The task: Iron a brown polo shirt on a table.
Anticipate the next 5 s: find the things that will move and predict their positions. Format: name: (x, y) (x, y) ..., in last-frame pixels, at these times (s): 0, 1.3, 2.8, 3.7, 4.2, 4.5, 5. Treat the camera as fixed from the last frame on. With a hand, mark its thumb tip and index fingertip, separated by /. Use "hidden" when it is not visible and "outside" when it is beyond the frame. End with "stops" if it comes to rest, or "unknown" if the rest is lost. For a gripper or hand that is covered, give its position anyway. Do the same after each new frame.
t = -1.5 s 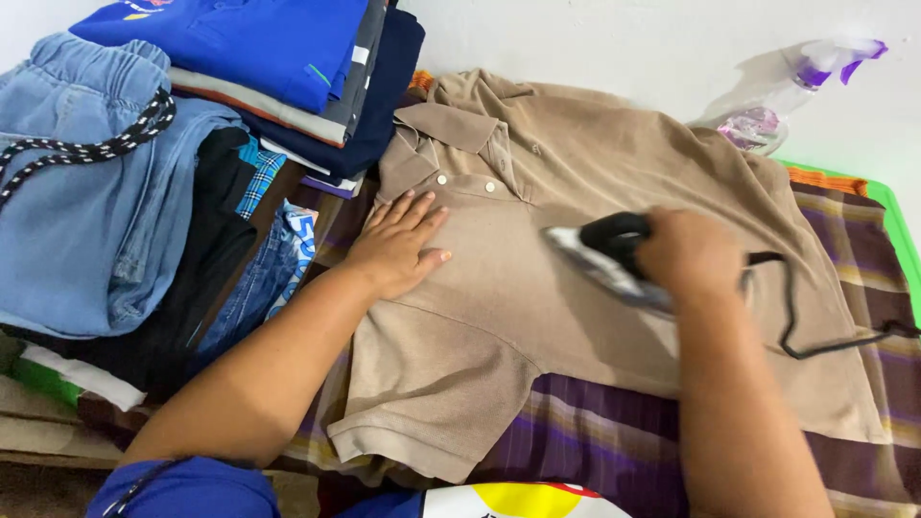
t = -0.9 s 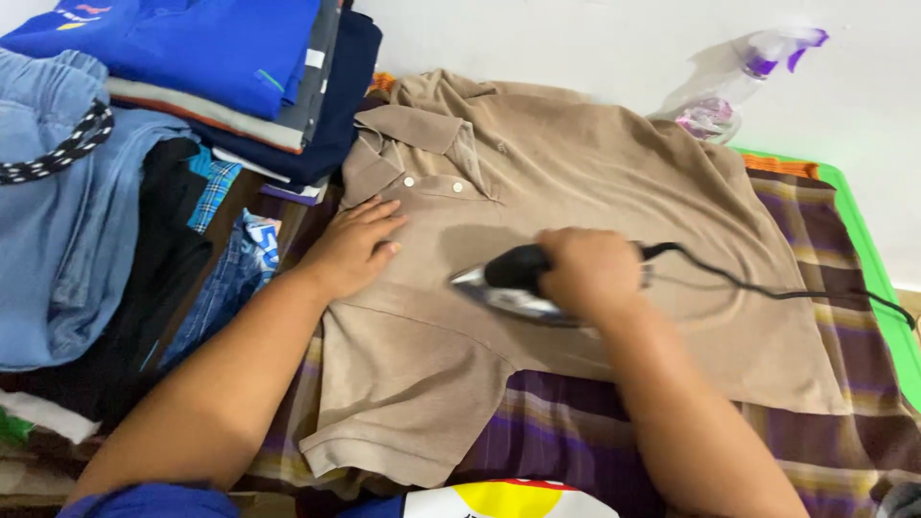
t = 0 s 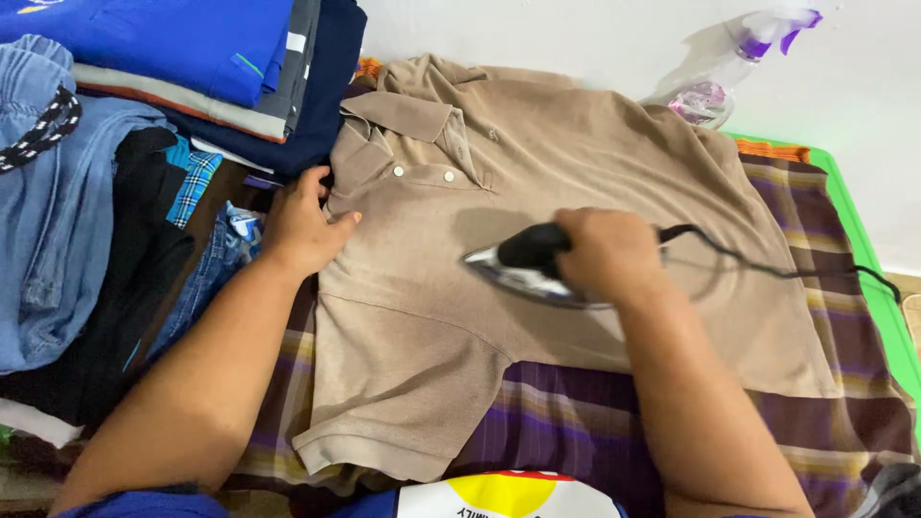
black and silver clothes iron: (544, 265) (495, 233) (487, 242) (408, 257) (602, 268) (467, 281) (581, 267)
left hand: (356, 216)/(323, 168) (338, 205)/(325, 206) (328, 224)/(316, 200) (315, 196)/(308, 191) (339, 230)/(322, 231) (333, 232)/(325, 231) (324, 239)/(313, 238)
right hand: (574, 251)/(568, 229) (503, 210)/(518, 198) (513, 224)/(512, 206) (423, 238)/(424, 219) (622, 251)/(630, 235) (492, 266)/(488, 248) (609, 245)/(611, 229)

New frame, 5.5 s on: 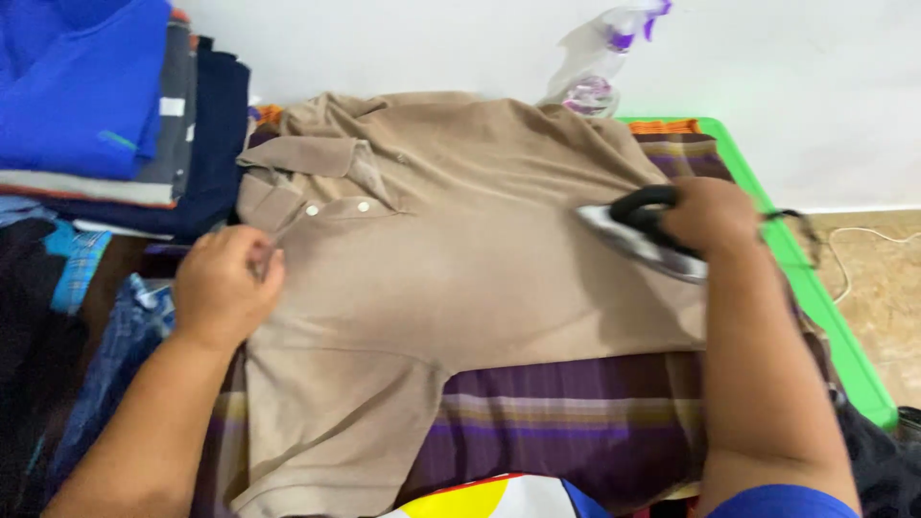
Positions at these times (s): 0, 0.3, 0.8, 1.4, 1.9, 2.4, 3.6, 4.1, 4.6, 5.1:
black and silver clothes iron: (651, 232) (498, 266) (670, 198) (571, 225) (555, 245) (615, 319) (666, 248) (486, 224) (587, 201) (612, 225)
left hand: (279, 267)/(261, 259) (372, 275)/(360, 226) (379, 281)/(364, 229) (372, 280)/(356, 229) (371, 280)/(354, 226) (363, 280)/(348, 228) (412, 333)/(408, 267) (337, 274)/(320, 221) (343, 275)/(325, 222) (342, 280)/(326, 225)
right hand: (665, 217)/(664, 201) (523, 248)/(513, 234) (686, 177)/(692, 170) (593, 207)/(590, 196) (577, 229)/(568, 215) (646, 306)/(639, 286) (693, 230)/(694, 217) (513, 198)/(512, 193) (604, 175)/(614, 168) (640, 195)/(646, 191)

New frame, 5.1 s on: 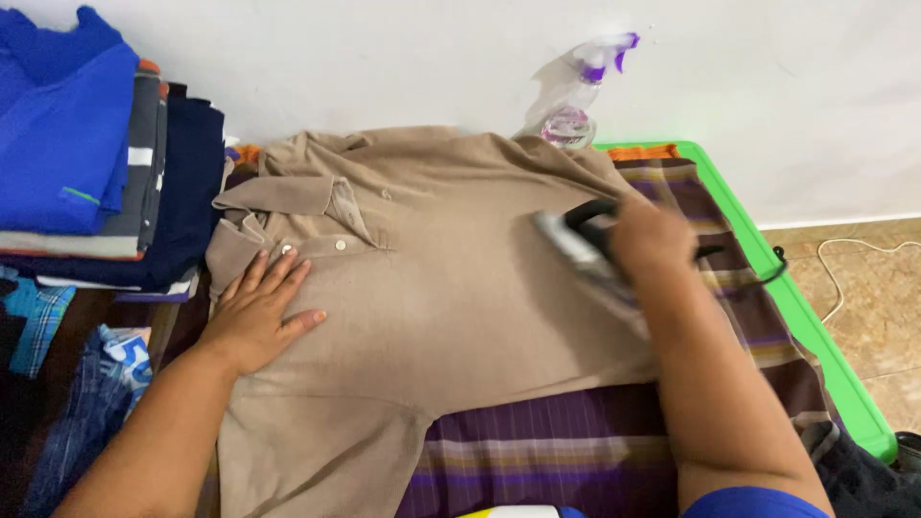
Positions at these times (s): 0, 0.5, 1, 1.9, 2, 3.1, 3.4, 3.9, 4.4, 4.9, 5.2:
black and silver clothes iron: (596, 252) (559, 270) (639, 234) (580, 233) (574, 233) (349, 309) (317, 288) (318, 280) (322, 290) (436, 284) (541, 252)
left hand: (321, 319)/(304, 263) (320, 320)/(305, 263) (320, 320)/(302, 263) (284, 292)/(247, 246) (286, 292)/(248, 247) (252, 284)/(245, 252) (246, 286)/(244, 247) (243, 286)/(240, 247) (242, 289)/(238, 248) stops
right hand: (622, 222)/(628, 217) (581, 253)/(578, 239) (655, 205)/(665, 202) (589, 211)/(600, 200) (584, 212)/(589, 196) (340, 272)/(358, 250) (315, 243)/(329, 218) (315, 245)/(330, 217) (317, 246)/(332, 227) (449, 254)/(437, 235) (545, 231)/(551, 213)

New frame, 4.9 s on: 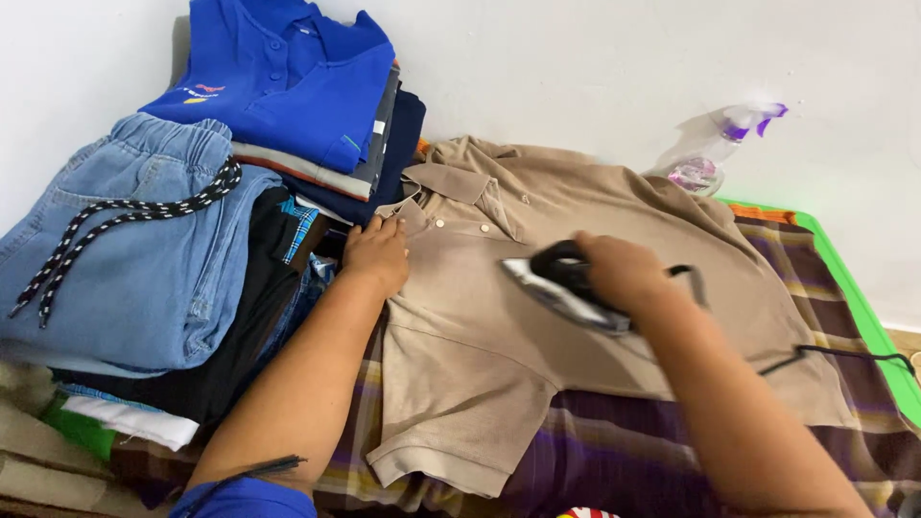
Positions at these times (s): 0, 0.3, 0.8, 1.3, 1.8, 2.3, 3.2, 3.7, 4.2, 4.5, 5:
black and silver clothes iron: (571, 285) (663, 282) (519, 326) (742, 311) (626, 344) (687, 322) (694, 320) (677, 308) (633, 335) (646, 320) (820, 340)
brown polo shirt: (583, 288) (581, 289) (568, 300) stops
left hand: (405, 252)/(400, 219) (405, 253)/(399, 220) (394, 257)/(391, 225) (415, 263)/(413, 229) (483, 314)/(479, 264) (486, 312)/(479, 265) (483, 315)/(479, 265) (481, 316)/(478, 268) (482, 314)/(479, 266) (483, 317)/(482, 267) (487, 318)/(485, 270)
right hand: (593, 262)/(581, 245) (673, 264)/(679, 251) (547, 308)/(539, 294) (763, 302)/(760, 287) (647, 336)/(639, 320) (709, 314)/(704, 299) (710, 314)/(709, 300) (698, 297)/(697, 287) (659, 330)/(654, 314) (667, 310)/(666, 300) (856, 324)/(870, 323)

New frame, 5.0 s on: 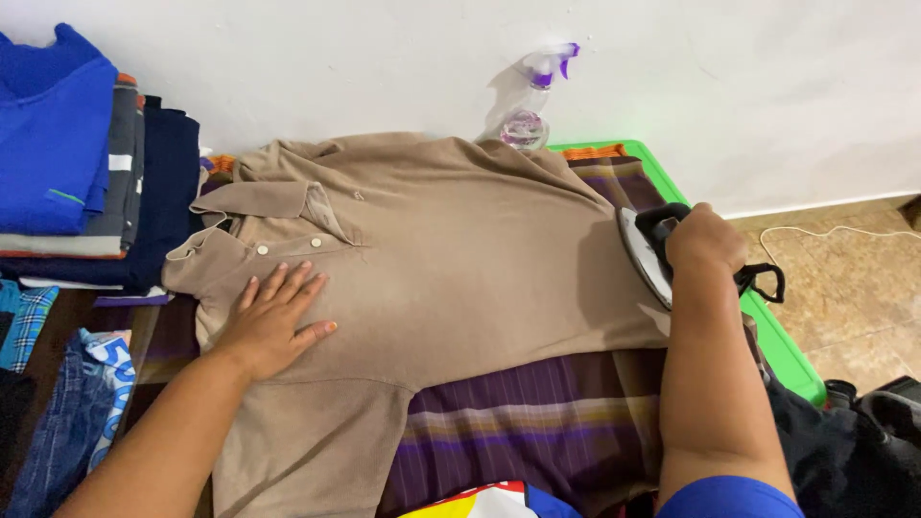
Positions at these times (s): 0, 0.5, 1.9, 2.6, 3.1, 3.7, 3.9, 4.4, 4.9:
black and silver clothes iron: (656, 250) (720, 178) (685, 168) (685, 168) (685, 168) (685, 168) (685, 168) (685, 168) (686, 154)
brown polo shirt: (432, 273) (432, 273) (428, 276) (465, 363) (455, 351) (440, 327) (444, 335) (448, 336) (451, 329)
left hand: (333, 327)/(323, 274) (318, 324)/(299, 273) (196, 271)/(181, 271) (168, 416)/(174, 369) (377, 190)/(325, 154) (273, 139)/(257, 121) (295, 153)/(279, 118) (295, 300)/(273, 252) (251, 279)/(241, 278)
right hand: (684, 226)/(697, 220) (726, 201)/(738, 192) (623, 250)/(631, 223) (710, 266)/(714, 248) (551, 212)/(547, 180) (579, 178)/(585, 168) (562, 167)/(561, 155) (601, 262)/(618, 232) (688, 185)/(703, 177)

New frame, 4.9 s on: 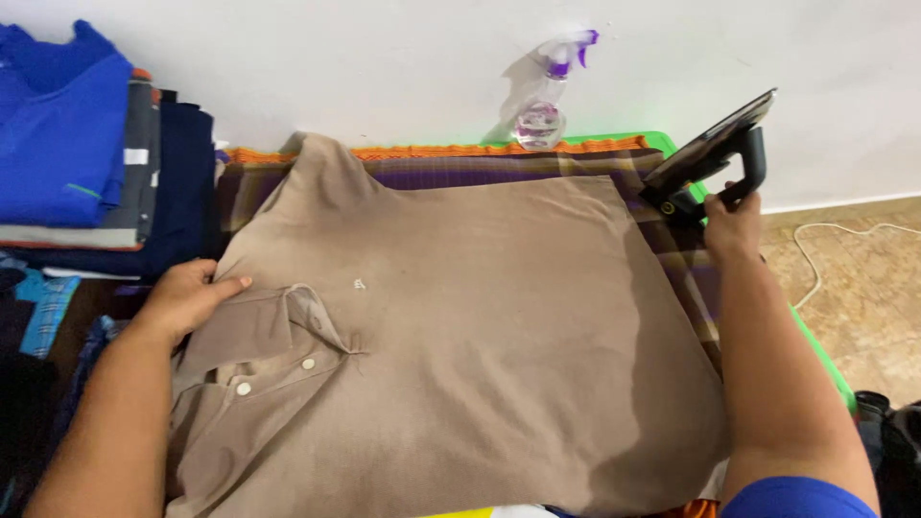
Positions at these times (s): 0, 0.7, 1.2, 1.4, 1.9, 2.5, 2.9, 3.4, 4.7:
black and silver clothes iron: (708, 164) (520, 242) (462, 303) (495, 264) (443, 306) (527, 278) (538, 332) (472, 311) (395, 227)
brown polo shirt: (453, 338) (453, 339) (444, 347) (446, 348) (445, 340) (431, 351) (434, 350) (435, 352) (444, 339)
left hand: (248, 282)/(239, 280) (224, 272)/(214, 259) (227, 273)/(208, 255) (229, 274)/(210, 255) (228, 294)/(196, 252) (292, 343)/(262, 294) (287, 367)/(258, 311) (268, 345)/(266, 316) (171, 323)/(160, 307)
right hand: (710, 196)/(728, 188) (539, 223)/(535, 215) (496, 284)/(484, 270) (523, 252)/(514, 242) (485, 275)/(478, 266) (562, 260)/(558, 243) (583, 315)/(577, 295) (514, 292)/(504, 272) (428, 201)/(428, 187)

